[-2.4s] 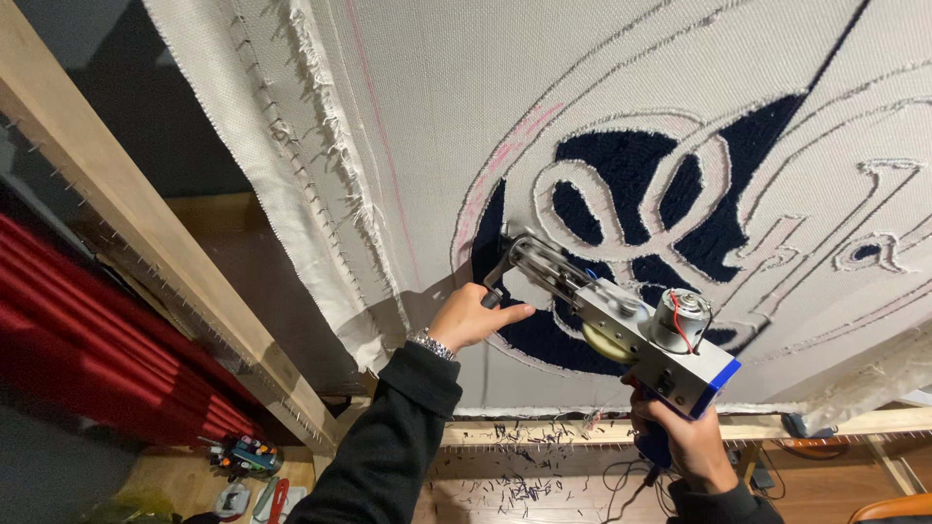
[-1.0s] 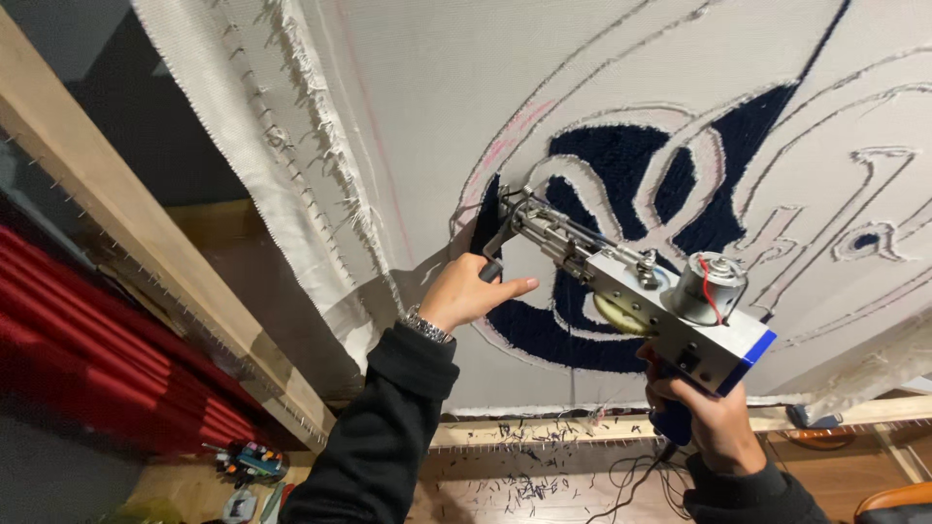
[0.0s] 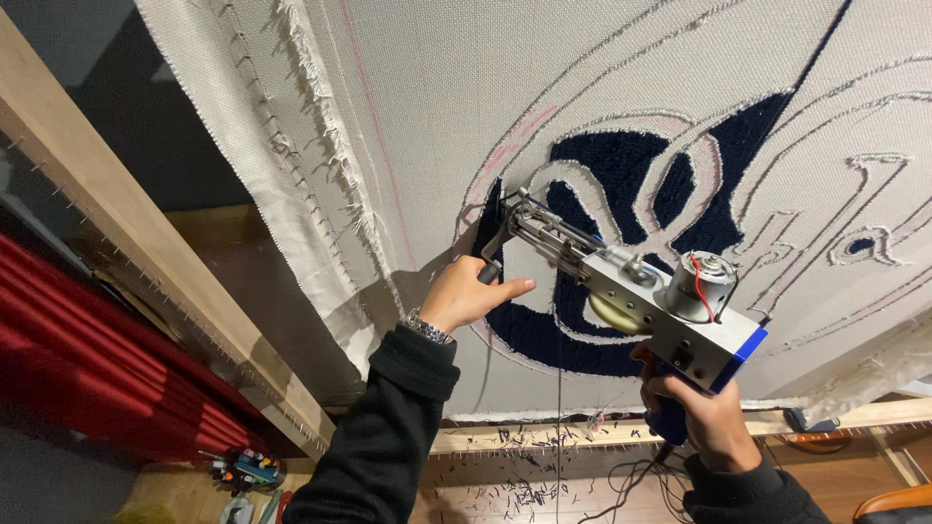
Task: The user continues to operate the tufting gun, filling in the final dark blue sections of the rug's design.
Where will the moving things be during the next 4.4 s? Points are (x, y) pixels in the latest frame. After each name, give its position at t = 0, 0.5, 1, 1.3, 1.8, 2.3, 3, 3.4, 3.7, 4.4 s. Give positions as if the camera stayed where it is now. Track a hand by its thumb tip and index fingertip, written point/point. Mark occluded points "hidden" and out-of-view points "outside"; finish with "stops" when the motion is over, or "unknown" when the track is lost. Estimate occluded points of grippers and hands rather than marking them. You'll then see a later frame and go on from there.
silver and blue tufting gun: (652, 311) (660, 298) (666, 291) (672, 294) (713, 353) (737, 400) (674, 414) (685, 423) (684, 429) (645, 410)
left hand: (532, 290)/(483, 297) (538, 279)/(481, 286) (538, 270)/(479, 278) (540, 271)/(486, 279) (579, 331)/(606, 323) (599, 382)/(600, 384) (567, 403)/(570, 411) (586, 423)/(578, 433) (585, 407)/(576, 401) (539, 380)/(506, 396)
right hand: (649, 391)/(641, 367) (658, 380)/(650, 356) (659, 375)/(651, 345) (665, 380)/(648, 342) (748, 451)/(722, 436) (736, 494)/(726, 480) (683, 509)/(681, 503) (706, 517)/(688, 497) (700, 521)/(689, 501) (645, 493)/(640, 472)

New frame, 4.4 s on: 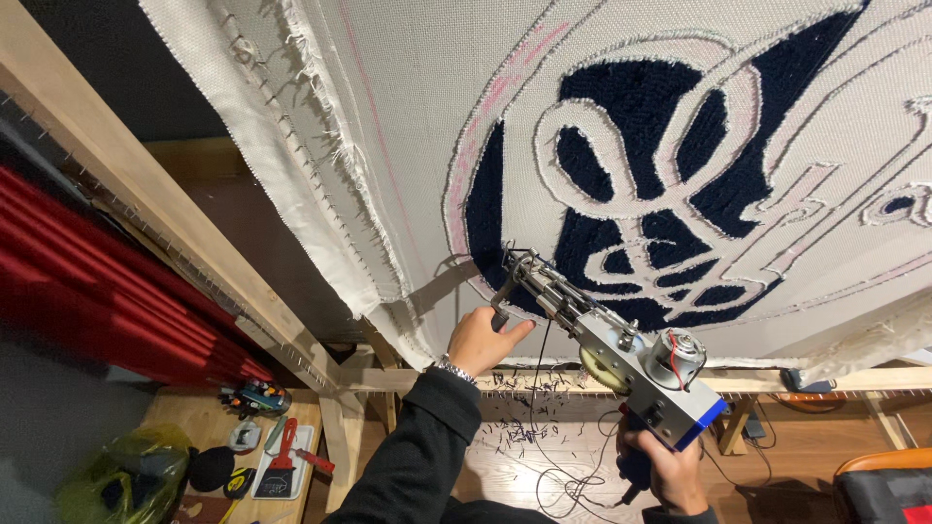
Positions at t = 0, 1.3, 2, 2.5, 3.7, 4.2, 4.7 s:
silver and blue tufting gun: (638, 364) (636, 369) (625, 355) (605, 329) (619, 315) (622, 306) (627, 292)
left hand: (531, 329)/(496, 343) (532, 334)/(492, 344) (527, 322)/(488, 331) (485, 304)/(471, 315) (477, 291)/(462, 303) (476, 280)/(462, 295) (470, 267)/(452, 279)
right hand: (629, 442)/(627, 423) (630, 451)/(626, 432) (618, 436)/(621, 424) (605, 408)/(614, 398) (613, 393)/(618, 386) (618, 386)/(616, 366) (627, 374)/(624, 350)

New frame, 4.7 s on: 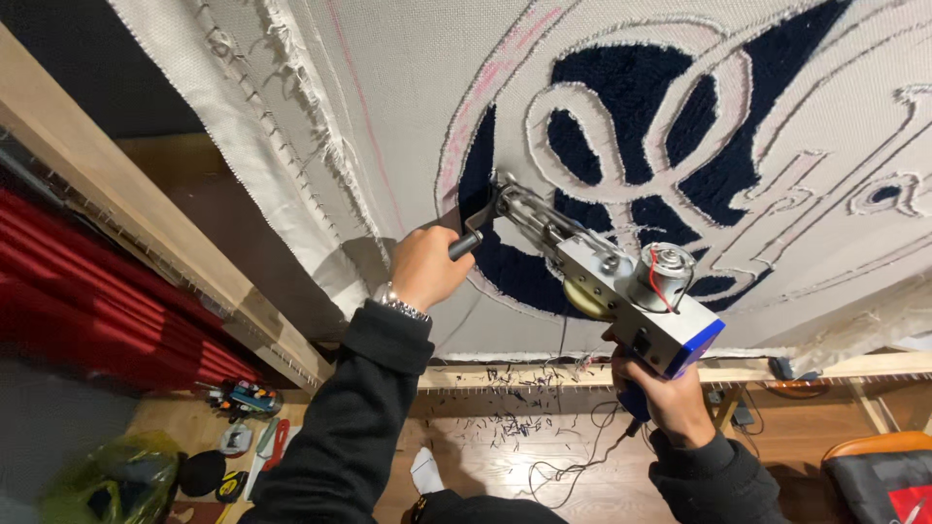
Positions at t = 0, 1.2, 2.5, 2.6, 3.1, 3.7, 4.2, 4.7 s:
silver and blue tufting gun: (620, 285) (634, 258) (667, 228) (668, 228) (685, 277) (740, 304) (751, 297) (722, 293)
left hand: (462, 263)/(444, 275) (454, 228)/(436, 243) (457, 179)/(433, 202) (456, 177)/(434, 200) (530, 242)/(523, 243) (587, 274)/(597, 283) (586, 282)/(588, 284) (566, 296)/(565, 297)
right hand: (621, 367)/(618, 343) (629, 354)/(630, 335) (648, 330)/(637, 296) (647, 329)/(639, 296) (664, 374)/(666, 344) (734, 412)/(708, 379) (749, 413)/(720, 359) (732, 408)/(705, 361)

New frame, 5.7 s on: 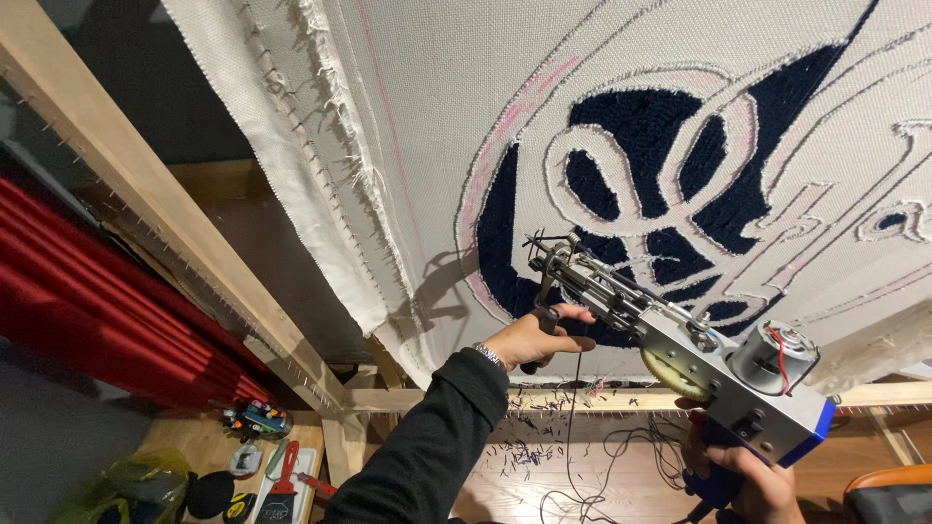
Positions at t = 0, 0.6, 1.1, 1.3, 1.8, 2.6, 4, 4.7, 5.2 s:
silver and blue tufting gun: (699, 361) (700, 379) (706, 385) (706, 386) (679, 379) (649, 373) (641, 372) (638, 372) (616, 343)
left hand: (592, 352)/(595, 330) (597, 364)/(578, 362) (603, 366)/(610, 369) (605, 372)/(607, 372) (576, 356)/(569, 343) (547, 352)/(521, 366) (539, 347)/(511, 358) (537, 347)/(509, 359) (520, 321)/(495, 334)
right hand: (714, 461)/(685, 412) (707, 447)/(679, 407) (736, 479)/(711, 442) (735, 482)/(713, 446) (700, 473)/(687, 457) (662, 458)/(649, 435) (655, 461)/(646, 452) (651, 459)/(636, 430) (620, 427)/(617, 402)

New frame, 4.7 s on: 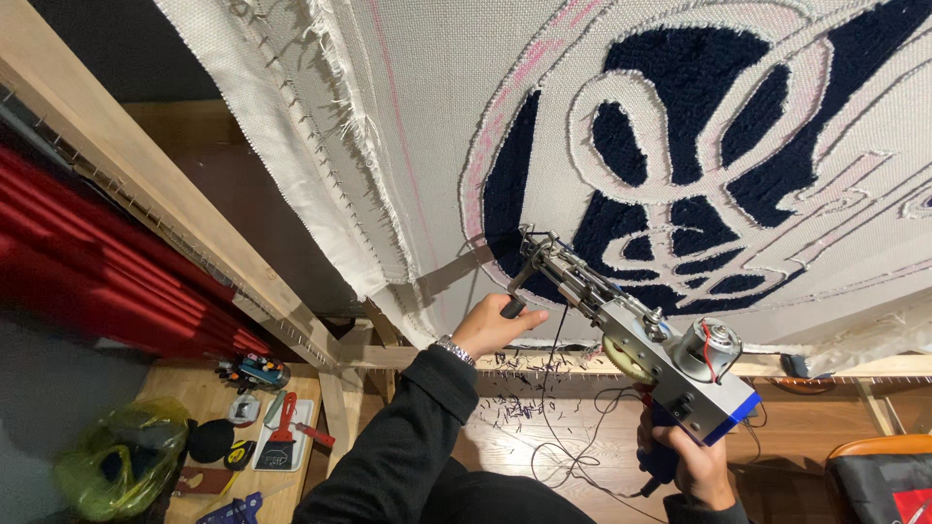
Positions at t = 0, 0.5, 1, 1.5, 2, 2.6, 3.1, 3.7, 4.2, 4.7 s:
silver and blue tufting gun: (652, 349) (629, 317) (625, 314) (628, 316) (622, 318) (634, 310) (639, 302) (643, 292) (648, 282) (661, 276)
left hand: (545, 319)/(515, 331) (528, 290)/(500, 302) (497, 286)/(482, 300) (498, 286)/(484, 298) (493, 286)/(479, 296) (492, 278)/(480, 289) (495, 266)/(478, 279) (492, 258)/(475, 271) (490, 251)/(475, 265) (493, 243)/(477, 258)
right hand: (658, 437)/(643, 406) (627, 402)/(625, 376) (626, 388)/(635, 385) (626, 386)/(633, 382) (618, 394)/(625, 394) (632, 391)/(638, 385) (633, 385)/(647, 364) (638, 379)/(653, 355) (645, 368)/(650, 346) (653, 360)/(652, 328)

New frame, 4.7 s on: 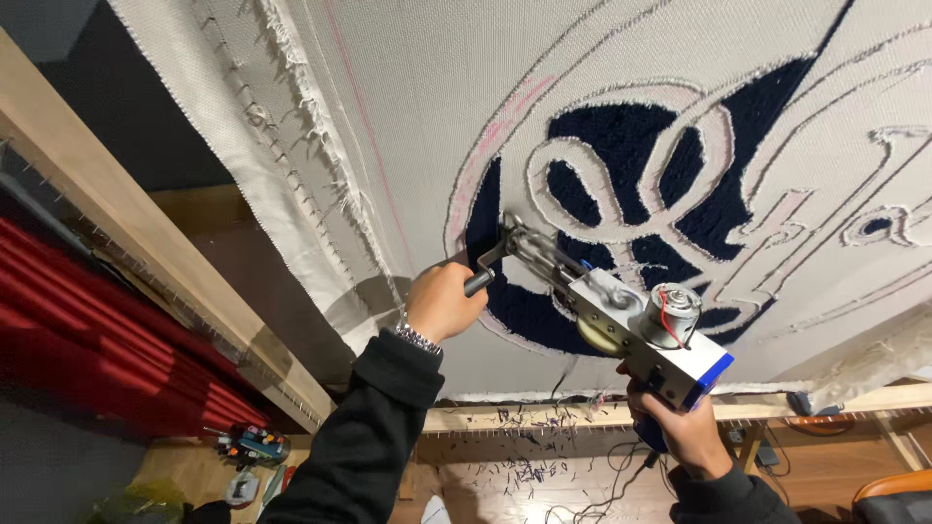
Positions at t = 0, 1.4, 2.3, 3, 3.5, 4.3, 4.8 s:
silver and blue tufting gun: (631, 317) (627, 305) (647, 294) (633, 297) (640, 292) (649, 285) (652, 276)
left hand: (476, 298)/(461, 312) (478, 279)/(460, 296) (488, 281)/(468, 301) (483, 273)/(468, 291) (483, 268)/(469, 287) (481, 259)/(460, 280) (481, 250)/(462, 271)
right hand: (637, 400)/(632, 369) (639, 391)/(643, 373) (652, 380)/(637, 359) (643, 391)/(652, 360) (646, 373)/(640, 349) (651, 370)/(640, 346) (652, 363)/(643, 338)

